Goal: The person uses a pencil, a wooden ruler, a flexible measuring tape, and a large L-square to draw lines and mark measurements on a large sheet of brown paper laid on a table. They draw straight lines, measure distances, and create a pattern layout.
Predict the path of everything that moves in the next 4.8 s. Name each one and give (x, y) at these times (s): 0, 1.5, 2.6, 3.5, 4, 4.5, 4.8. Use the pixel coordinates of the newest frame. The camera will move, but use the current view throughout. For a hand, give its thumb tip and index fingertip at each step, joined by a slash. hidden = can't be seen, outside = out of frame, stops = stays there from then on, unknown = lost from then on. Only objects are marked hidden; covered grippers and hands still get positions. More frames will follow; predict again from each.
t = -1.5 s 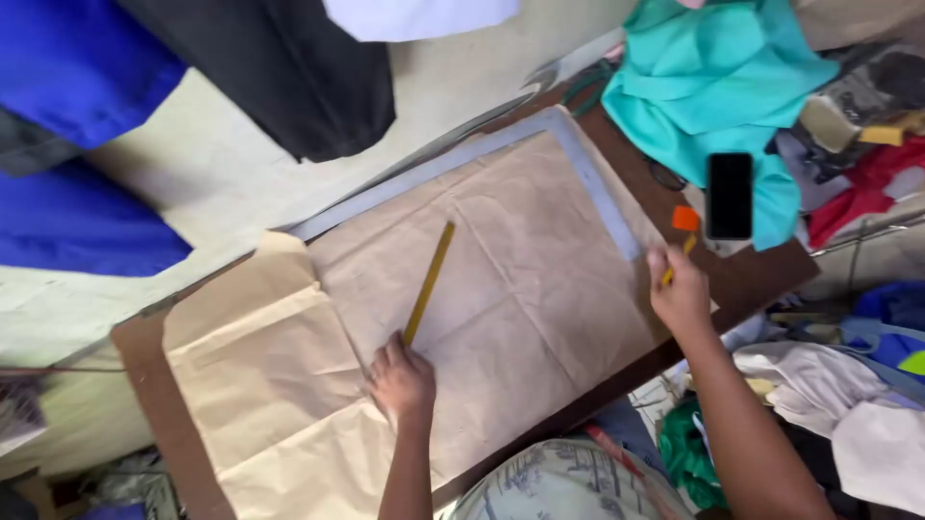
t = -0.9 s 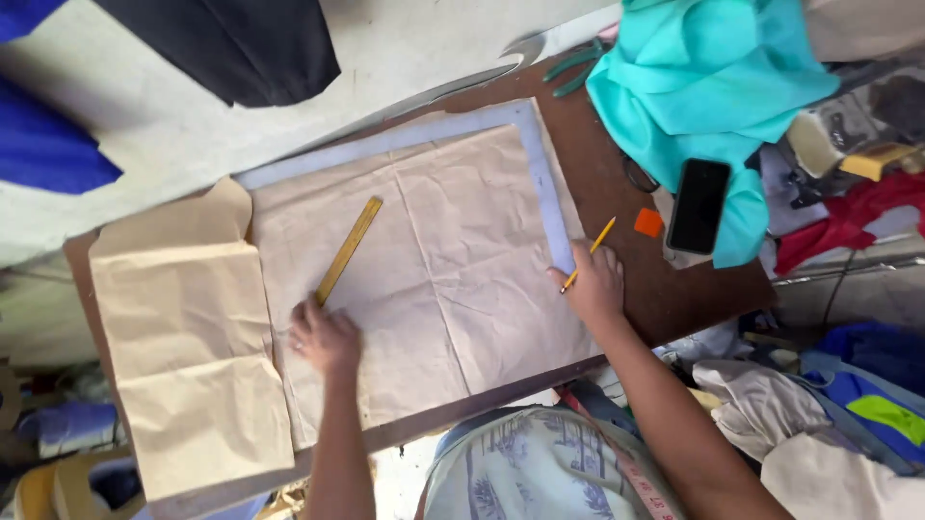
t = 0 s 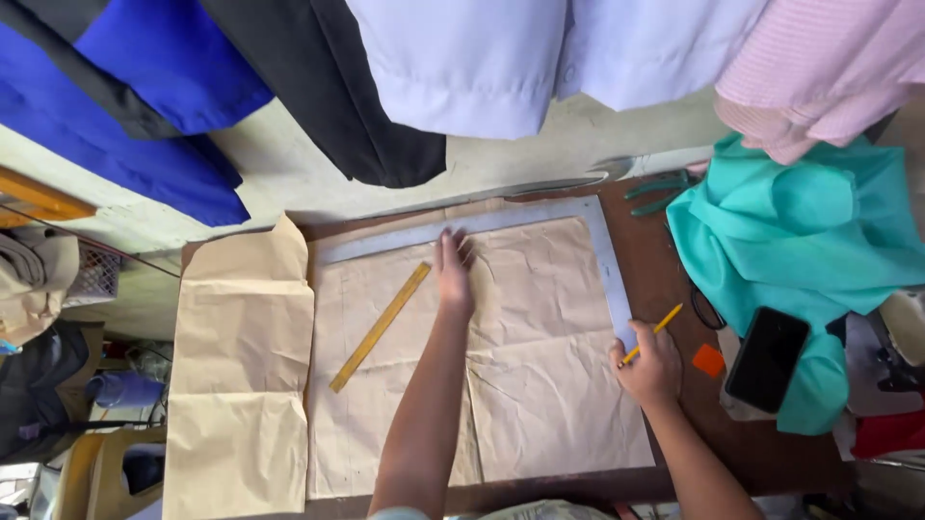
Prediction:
yellow pencil: (652, 334) (683, 350) (642, 409) (639, 407) (635, 410) stops
long curved metal ruler: hidden (445, 444) (482, 440) (478, 438) (472, 437) stops
left hand: (446, 233)/(447, 228) (403, 442)/(422, 417) (532, 442)/(461, 434) (517, 435)/(451, 434) (528, 438)/(453, 435) stops
right hand: (618, 342)/(630, 321) (647, 353)/(653, 336) (621, 432)/(613, 408) (620, 426)/(615, 406) stops

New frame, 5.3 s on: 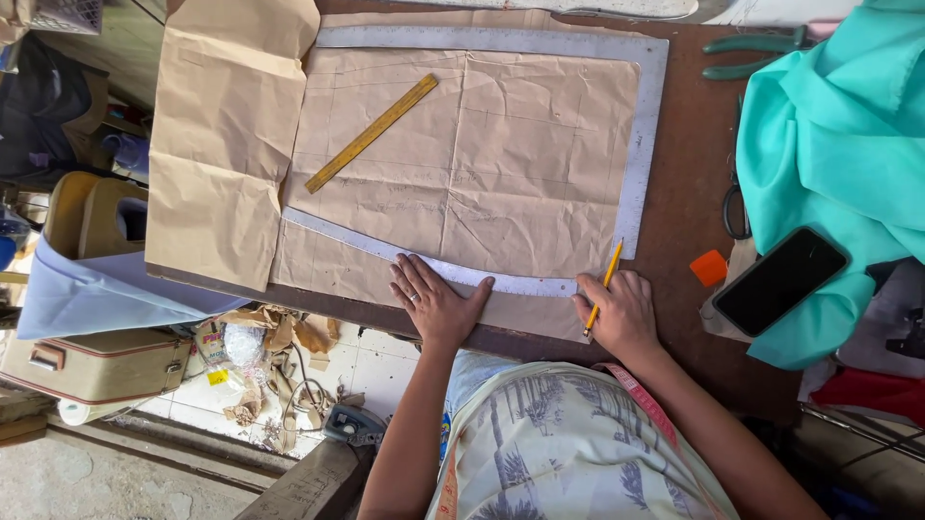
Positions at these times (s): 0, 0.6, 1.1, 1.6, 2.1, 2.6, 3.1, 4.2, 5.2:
yellow pencil: (604, 286) (545, 289) (473, 258) (541, 273) (608, 280) (603, 325) (637, 338) (647, 329) (479, 289)
long curved metal ruler: (428, 266) (421, 262) (431, 264) (417, 263) (425, 261) (461, 302) (482, 311) (486, 306) (489, 309)
left hand: (497, 280)/(411, 255) (503, 279)/(411, 256) (496, 283)/(412, 255) (501, 279)/(408, 255) (508, 279)/(410, 254) (502, 305)/(436, 291) (479, 309)/(411, 281) (483, 309)/(407, 280) (483, 307)/(405, 275)
right hand: (579, 299)/(582, 281) (535, 287)/(526, 262) (464, 257)/(460, 254) (533, 271)/(529, 272) (594, 278)/(597, 274) (580, 342)/(583, 322) (614, 353)/(615, 334) (620, 348)/(623, 327) (475, 289)/(473, 288)

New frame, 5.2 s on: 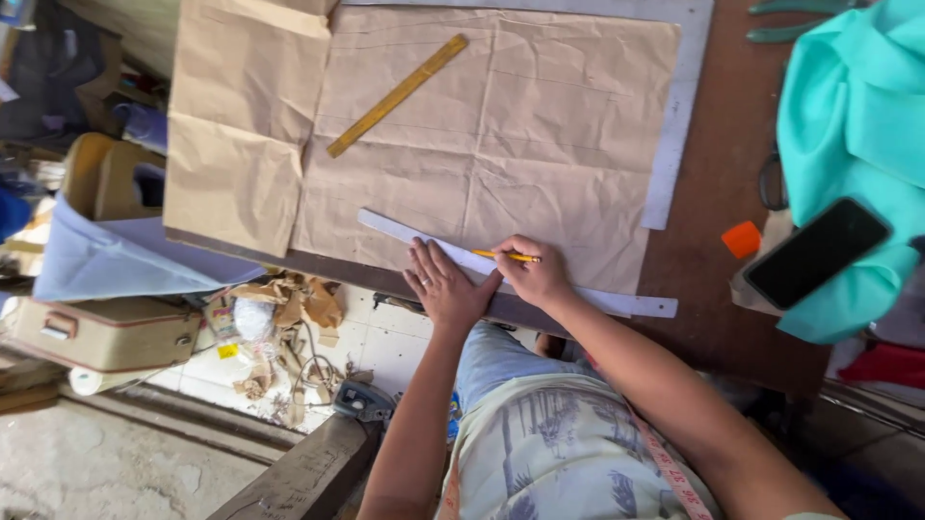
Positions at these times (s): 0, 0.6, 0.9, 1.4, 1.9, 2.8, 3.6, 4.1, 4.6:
yellow pencil: (506, 256) (669, 332) (711, 346) (716, 300) (625, 310) (608, 286) (627, 282) (616, 280) (613, 280)
wooden ruler: (397, 95) (397, 95) (407, 92) (457, 145) (499, 224) (502, 224) (530, 226) (567, 227) (584, 214)
long curved metal ruler: (512, 279) (557, 292) (583, 246) (698, 168) (692, 189) stops
left hand: (508, 275)/(429, 242) (494, 249)/(449, 224) (373, 143)/(361, 112) (406, 171)/(410, 161) (482, 225)/(492, 221) (481, 225)/(493, 219) (534, 213)/(545, 218) (566, 268)/(566, 188) (581, 256)/(583, 174)
right hand: (501, 255)/(499, 254) (641, 345)/(652, 321) (686, 345)/(691, 337) (681, 288)/(707, 279) (618, 294)/(622, 276) (593, 262)/(592, 257) (604, 259)/(603, 251) (598, 259)/(597, 251) (594, 259)/(593, 256)

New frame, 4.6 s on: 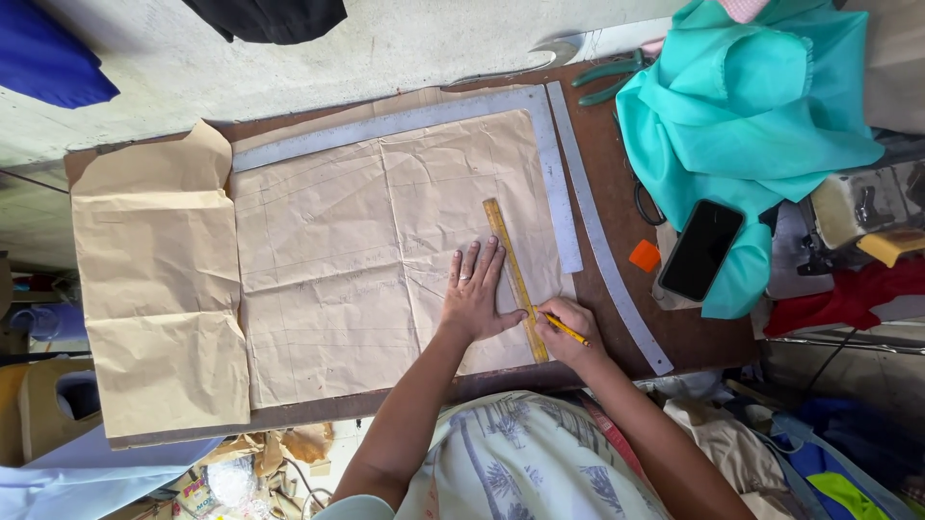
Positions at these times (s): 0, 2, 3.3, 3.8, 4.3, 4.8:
yellow pencil: (562, 328) hidden (452, 344) stops
wooden ruler: (516, 280) (467, 282) stops
left hand: (528, 319)/(501, 249) (354, 387)/(367, 372) (303, 345)/(298, 345) (318, 340)/(288, 339) (319, 338)/(287, 340) (347, 339)/(285, 339)
right hand: (540, 315)/(538, 313) (636, 341)/(622, 267) (429, 354)/(430, 343) (420, 345)/(427, 342) (420, 342)/(426, 339) (426, 340)/(429, 333)

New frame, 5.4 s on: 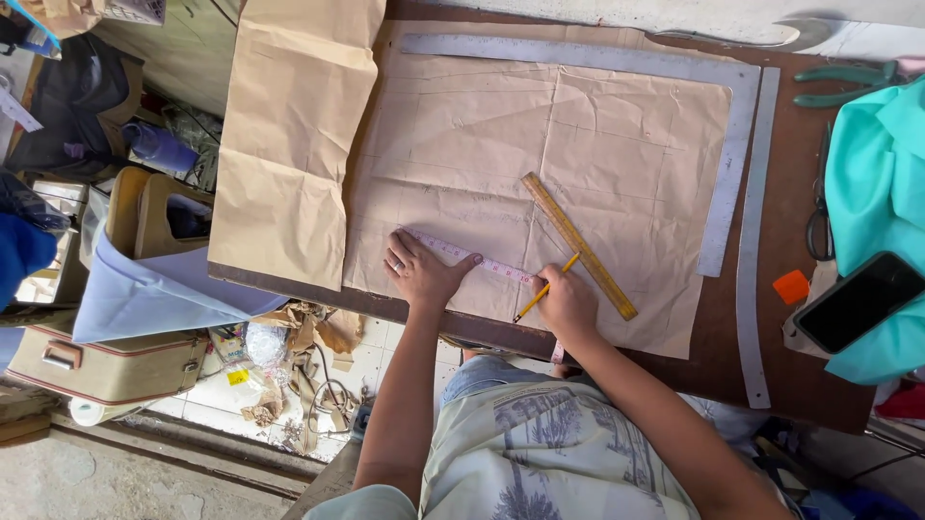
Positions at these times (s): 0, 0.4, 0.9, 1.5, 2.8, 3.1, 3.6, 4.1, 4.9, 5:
yellow pencil: (546, 287) (551, 284) (611, 304) (632, 303) (669, 300) (671, 338) (663, 352) (661, 353) (656, 355) (652, 355)
pink measuring tape: (491, 266) (495, 266) (523, 279) (535, 283) (545, 283) (546, 295) (526, 300) stops
left hand: (484, 259)/(398, 231) (505, 269)/(477, 258) (529, 276)/(474, 258) (526, 279)/(515, 280) (565, 291)/(523, 281) (476, 262)/(439, 250) (452, 265)/(406, 250) (472, 271)/(401, 248) (499, 290)/(489, 287) (543, 303)/(491, 280)
right hand: (534, 283)/(543, 282) (534, 282)/(547, 282) (593, 297)/(591, 294) (617, 300)/(623, 298) (652, 294)/(657, 298) (650, 332)/(652, 326) (640, 346)/(643, 346) (640, 345)/(643, 345) (634, 344)/(644, 346) (633, 344)/(644, 346)

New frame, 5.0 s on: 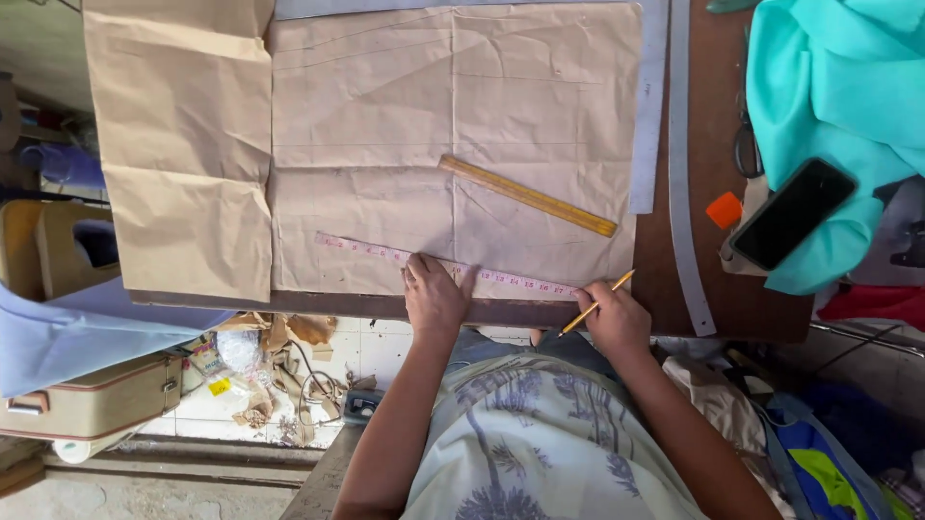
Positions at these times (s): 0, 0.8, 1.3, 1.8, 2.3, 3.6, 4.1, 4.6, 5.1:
yellow pencil: (597, 303) (603, 290) (637, 298) (624, 297) (600, 324) (582, 362) (612, 390) (612, 342) (612, 330)
pink measuring tape: (470, 272) (476, 271) (475, 271) (474, 271) (479, 265) (575, 310) stops
left hand: (481, 271)/(426, 256) (499, 272)/(458, 258) (559, 319)/(579, 292) (554, 320)/(577, 293) (552, 300)/(568, 275) (584, 307)/(575, 276) (586, 303)/(591, 268) (581, 301)/(581, 272) (582, 300)/(581, 270)
right hand: (576, 296)/(588, 296) (589, 288)/(595, 285) (616, 277)/(602, 257) (597, 285)/(594, 279) (594, 308)/(589, 302) (577, 340)/(583, 342) (621, 348)/(605, 329) (601, 311)/(606, 291) (600, 300)/(605, 287)

